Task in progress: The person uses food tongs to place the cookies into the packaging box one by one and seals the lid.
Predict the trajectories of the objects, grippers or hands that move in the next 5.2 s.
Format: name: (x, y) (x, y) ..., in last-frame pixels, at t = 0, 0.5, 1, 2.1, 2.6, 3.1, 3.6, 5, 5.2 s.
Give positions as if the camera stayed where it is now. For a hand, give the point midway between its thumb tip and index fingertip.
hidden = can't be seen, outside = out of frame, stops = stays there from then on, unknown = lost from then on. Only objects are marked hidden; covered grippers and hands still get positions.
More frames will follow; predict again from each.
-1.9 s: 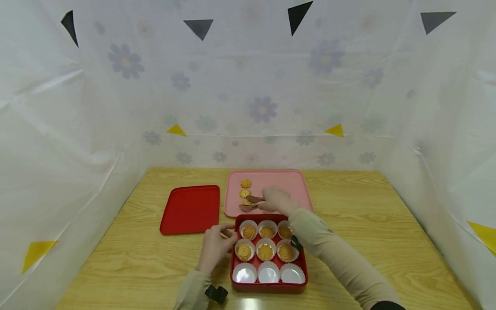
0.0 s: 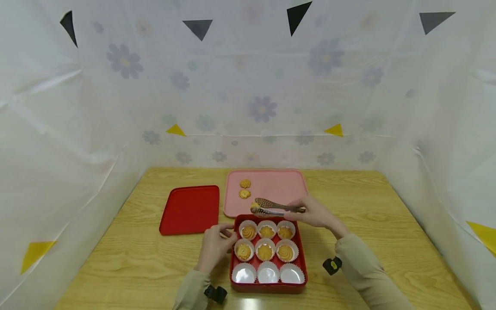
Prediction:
metal food tongs: (277, 208) (274, 240) (266, 254) (262, 258) (262, 258) (262, 257) (262, 257) (271, 220) (272, 212)
golden butter cookie: (255, 206) (251, 245) (246, 266) (244, 271) (245, 271) (244, 272) stops
right hand: (286, 216) (284, 240) (277, 254) (274, 257) (274, 258) (274, 259) (275, 257) (281, 224) (280, 219)

